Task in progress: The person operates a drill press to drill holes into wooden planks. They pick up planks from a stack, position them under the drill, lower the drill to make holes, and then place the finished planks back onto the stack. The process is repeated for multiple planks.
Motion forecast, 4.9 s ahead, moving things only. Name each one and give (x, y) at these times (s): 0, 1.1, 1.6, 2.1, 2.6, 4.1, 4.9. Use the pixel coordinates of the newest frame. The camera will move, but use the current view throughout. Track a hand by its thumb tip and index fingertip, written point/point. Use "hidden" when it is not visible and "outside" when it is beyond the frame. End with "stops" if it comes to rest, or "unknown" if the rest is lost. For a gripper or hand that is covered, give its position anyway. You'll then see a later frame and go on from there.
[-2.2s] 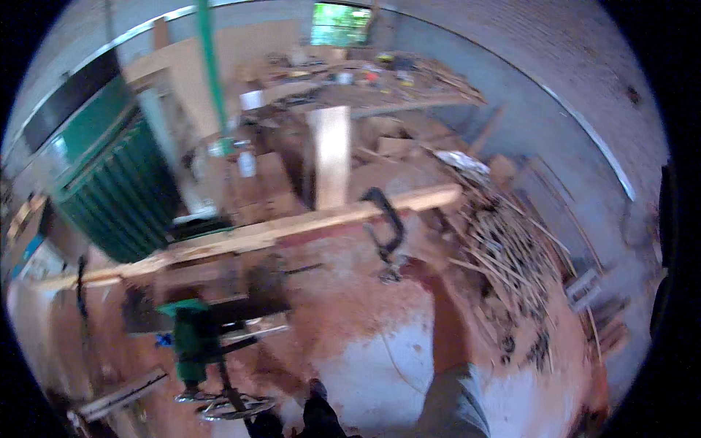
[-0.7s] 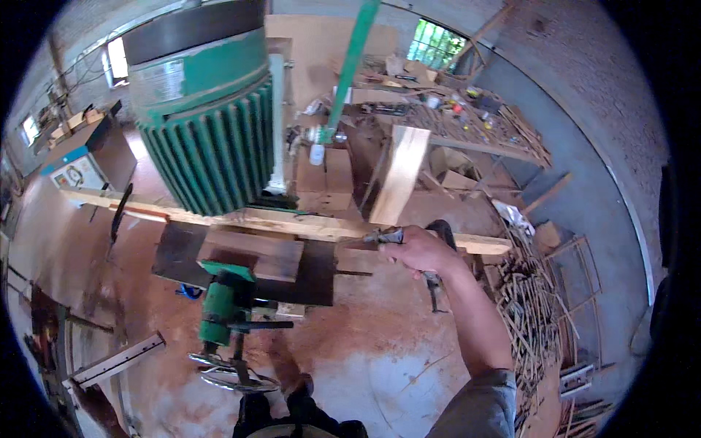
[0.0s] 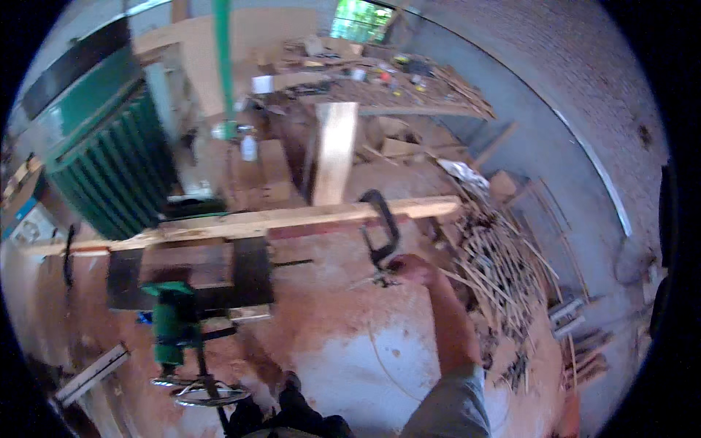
pair of curved wooden slats: (92, 374) (116, 248) (139, 243) (155, 247) stops
long green drill feed lever with white grip: (223, 55) (223, 55) (223, 55) (223, 55) (223, 55) hidden (261, 292)
black vise locking lever: (217, 334) (217, 334) (217, 334) (217, 334) (213, 338) (114, 321) (114, 321)
right hand: (391, 276)/(388, 267) (216, 286)/(202, 246) (219, 285)/(212, 249) (271, 323)/(282, 305) (270, 324)/(247, 324) unknown

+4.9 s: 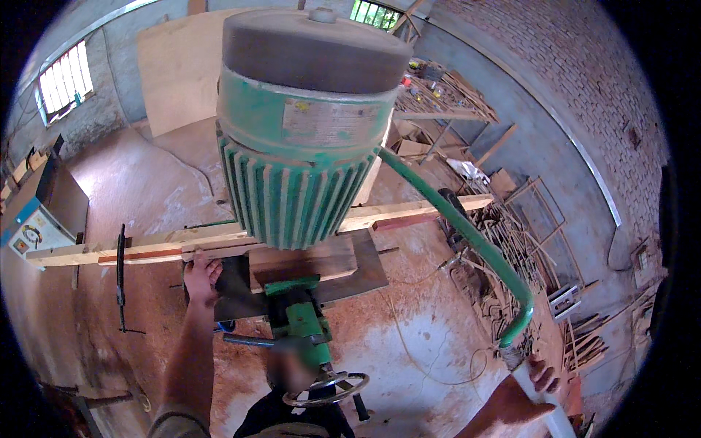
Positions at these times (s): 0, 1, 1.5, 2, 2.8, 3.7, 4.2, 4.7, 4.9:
pair of curved wooden slats: (243, 246) (248, 246) (253, 240) (331, 228) (339, 227) (311, 235) (331, 236) stops
long green drill feed lever with white grip: (487, 252) (422, 73) (422, 73) (422, 73) (422, 73) (422, 73) (422, 73) (499, 111) (548, 147)
green ribbed drill motor head: (305, 134) (315, 106) (315, 106) (315, 106) (315, 106) (315, 106) (315, 106) (307, 112) (301, 117)
left hand: (198, 250)/(203, 253) (189, 252)/(190, 253) (192, 255)/(194, 255) (217, 248)/(212, 250) (243, 244)/(235, 235) (241, 252)/(243, 248) (214, 298)/(214, 296) stops
right hand: (560, 400)/(558, 390) (408, 266)/(387, 233) (398, 294)/(391, 301) (358, 244)/(355, 241) (361, 238)/(360, 234) (214, 325)/(222, 322) (577, 75)/(569, 69) unknown

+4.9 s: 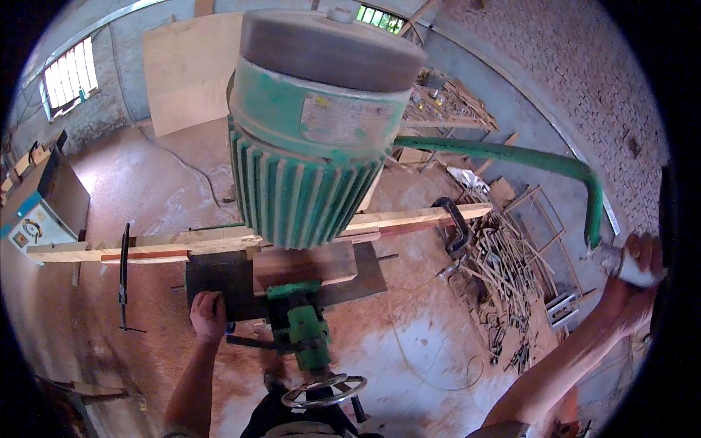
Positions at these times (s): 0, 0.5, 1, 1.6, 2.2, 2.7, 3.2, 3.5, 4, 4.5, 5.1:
pair of curved wooden slats: (334, 241) (334, 241) (334, 241) (334, 241) (323, 239) (377, 227) outside outside hidden hidden hidden
long green drill feed lever with white grip: (542, 161) (510, 238) (451, 277) (482, 63) stops
black vise locking lever: (251, 343) (251, 343) (251, 343) (249, 339) (308, 334) (354, 326) stops
green ribbed drill motor head: (315, 131) (315, 140) (305, 144) (318, 129) stops
left hand: (218, 298)/(217, 296) (219, 298)/(218, 295) (217, 301)/(215, 295) (205, 323)/(219, 314) (377, 347)/(370, 311) (270, 404)/(244, 374) outside outside unknown

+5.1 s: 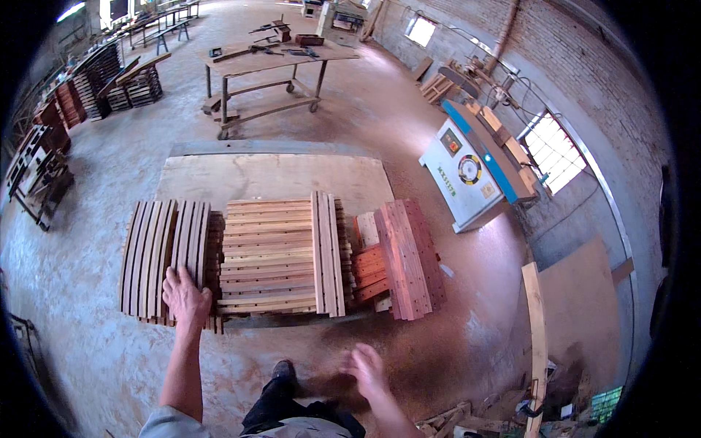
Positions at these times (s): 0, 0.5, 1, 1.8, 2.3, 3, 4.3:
pair of curved wooden slats: (322, 252) (322, 252) (310, 273) (353, 327) outside outside (515, 425)
left hand: (200, 293)/(179, 268) (202, 294)/(180, 272) (203, 295)/(179, 271) (335, 399)/(334, 378) outside outside (531, 409)/(529, 409)
right hand: (356, 351)/(355, 347) (332, 310)/(316, 315) (319, 337)/(301, 340) (353, 402)/(365, 383) outside outside outside

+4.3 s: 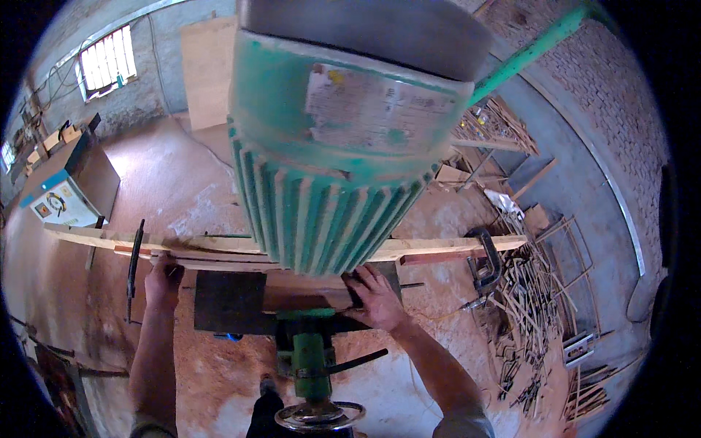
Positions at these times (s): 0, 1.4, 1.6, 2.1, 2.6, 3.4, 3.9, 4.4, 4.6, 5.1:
pair of curved wooden slats: (221, 260) (253, 266) (264, 262) (258, 263) (257, 265) (254, 269) (253, 269) (253, 266) (259, 263) (336, 268)
long green drill feed lever with white grip: (537, 49) (537, 49) (537, 49) (571, 101) (592, 150) (512, 323) (527, 309) (554, 33) stops
green ribbed drill motor head: (342, 140) (342, 140) (342, 140) (342, 140) (335, 140) (336, 162) (334, 156) (340, 135) stops
left hand: (164, 255)/(170, 254) (218, 260)/(219, 259) (215, 257)/(217, 255) (218, 259)/(220, 256) (213, 260)/(214, 256) (211, 259)/(215, 258) (211, 259)/(215, 259) (202, 260)/(202, 260) (200, 257)/(200, 258) (245, 262)/(245, 266)
right hand: (347, 310)/(351, 276) (339, 343)/(330, 346) (219, 351)/(226, 339) unknown

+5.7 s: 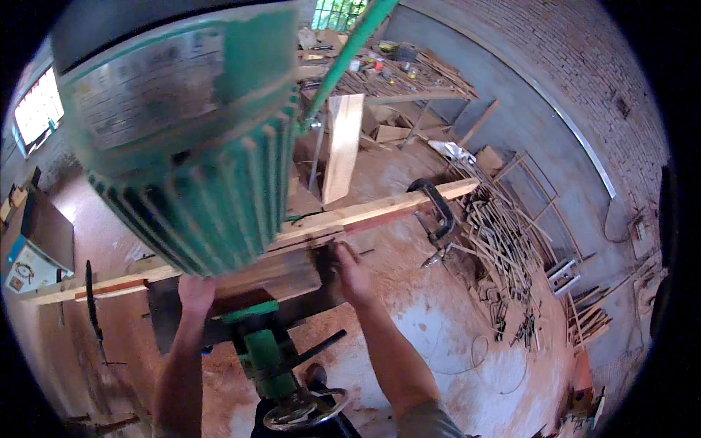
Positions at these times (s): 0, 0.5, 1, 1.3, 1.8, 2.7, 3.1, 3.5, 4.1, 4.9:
pair of curved wooden slats: (279, 247) (285, 256) (280, 253) (280, 253) (280, 253) (280, 253) (280, 253) (280, 253) (279, 241) outside
long green drill feed lever with white grip: (356, 42) (356, 42) (356, 42) outside (525, 178) (419, 291) (519, 61) (380, 21) stops
black vise locking lever: (320, 347) (320, 347) (320, 347) (320, 347) (320, 347) (320, 347) (213, 364) (227, 366) (325, 346) hidden
green ribbed drill motor head: (186, 137) (186, 137) (186, 137) (117, 128) (96, 191) (223, 150) (29, 237) (194, 130) stops
left hand: (207, 271)/(208, 263) (202, 278)/(204, 272) (184, 323)/(182, 320) (185, 325)/(183, 320) (185, 323)/(183, 320) (184, 325)/(181, 319) (177, 348)/(185, 341) (201, 345)/(229, 327) (297, 384)/(275, 352) outside
right hand: (343, 249)/(336, 245) (207, 359)/(211, 357) (537, 33)/(520, 36) unknown

